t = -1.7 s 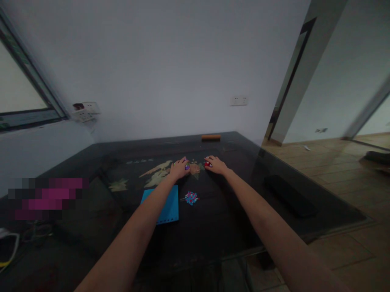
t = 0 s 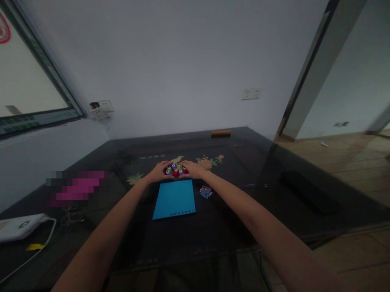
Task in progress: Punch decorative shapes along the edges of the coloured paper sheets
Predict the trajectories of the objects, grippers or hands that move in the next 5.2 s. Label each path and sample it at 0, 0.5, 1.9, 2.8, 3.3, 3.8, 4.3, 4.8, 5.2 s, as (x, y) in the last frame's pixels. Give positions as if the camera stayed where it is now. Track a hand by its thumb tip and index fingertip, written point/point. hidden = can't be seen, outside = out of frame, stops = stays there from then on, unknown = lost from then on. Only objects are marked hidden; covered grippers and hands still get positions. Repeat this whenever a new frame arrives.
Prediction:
left hand: (173, 177)/(173, 163) (173, 177)/(172, 164) (194, 193)/(199, 188) (206, 240)/(201, 243) stops
right hand: (180, 178)/(179, 164) (178, 178)/(177, 164) (191, 174)/(189, 169) (214, 227)/(220, 230) (214, 227)/(219, 229) stops

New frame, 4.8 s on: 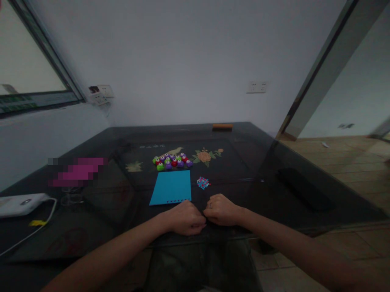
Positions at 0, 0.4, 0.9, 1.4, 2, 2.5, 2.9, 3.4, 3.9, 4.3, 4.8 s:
left hand: (202, 226)/(196, 228) (202, 226)/(196, 228) (202, 226)/(196, 228) (202, 226)/(196, 227) (202, 226)/(196, 228) (202, 226)/(196, 228) (202, 227)/(196, 229) (203, 229)/(195, 230) (159, 171)/(161, 167) (161, 176)/(164, 169) (164, 181)/(166, 170)
right hand: (206, 216)/(210, 218) (206, 216)/(210, 217) (206, 216)/(210, 217) (206, 215)/(210, 217) (206, 216)/(210, 218) (206, 216)/(210, 218) (206, 216)/(211, 217) (207, 213)/(211, 215) (201, 173)/(204, 173) (186, 172)/(188, 168) (183, 180)/(187, 170)

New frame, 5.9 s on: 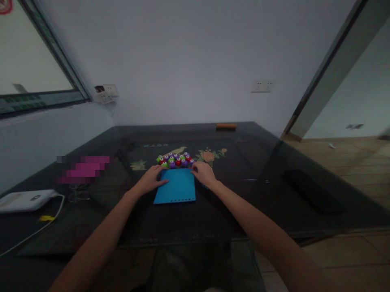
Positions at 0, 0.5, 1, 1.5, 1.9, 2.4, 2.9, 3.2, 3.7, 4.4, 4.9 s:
blue paper sheet: (175, 185) (176, 185) (175, 180) (182, 170) (180, 164) (179, 162) (179, 161) (185, 154) (177, 142) (178, 144) (180, 144)
left hand: (168, 180)/(168, 170) (168, 180)/(168, 171) (164, 167)/(164, 162) (173, 181)/(169, 188) (172, 177)/(166, 185) (174, 180)/(171, 186) (174, 180)/(171, 186) (180, 174)/(179, 176) (186, 158)/(185, 158) (188, 159)/(188, 163) (190, 162)/(190, 165)
right hand: (192, 172)/(193, 171) (193, 171)/(193, 171) (192, 165)/(194, 165) (200, 156)/(202, 156) (196, 161)/(198, 164) (195, 163)/(196, 165) (195, 162)/(197, 163) (200, 157)/(201, 158) (210, 151)/(207, 156) (192, 164)/(193, 160) (192, 165)/(194, 161)

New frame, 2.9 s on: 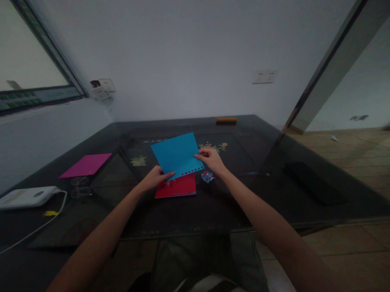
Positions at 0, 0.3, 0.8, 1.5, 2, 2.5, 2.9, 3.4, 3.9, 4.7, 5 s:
blue paper sheet: (178, 156) (184, 149) (176, 137) (178, 139) (179, 138) (182, 137) (181, 137) (183, 138) (188, 140) stops
purple craft punch: (192, 157) (192, 157) (192, 157) (194, 157) (196, 157) (200, 153) (204, 159) stops
left hand: (175, 174)/(171, 181) (180, 168)/(179, 171) (185, 152)/(185, 153) (187, 154)/(188, 157) (190, 156)/(190, 159) (190, 156)/(191, 162) (192, 157)/(192, 160) (195, 159)/(195, 164) (198, 163)/(198, 166) stops
right hand: (194, 156)/(197, 158) (199, 151)/(201, 152) (210, 145)/(207, 151) (192, 159)/(193, 155) (192, 160)/(194, 156) (197, 155)/(198, 154) (200, 163)/(200, 159) (205, 163)/(205, 157) stops

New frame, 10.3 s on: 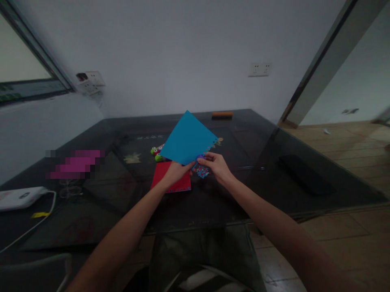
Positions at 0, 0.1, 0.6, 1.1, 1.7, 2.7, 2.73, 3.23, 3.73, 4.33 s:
left hand: (195, 162)/(195, 165) (195, 162)/(195, 165) (196, 163)/(195, 164) (195, 162)/(194, 165) (193, 161)/(192, 167) (195, 163)/(194, 165) (195, 163)/(194, 165) (195, 163)/(193, 165) (196, 163)/(194, 159) (191, 158)/(191, 154)

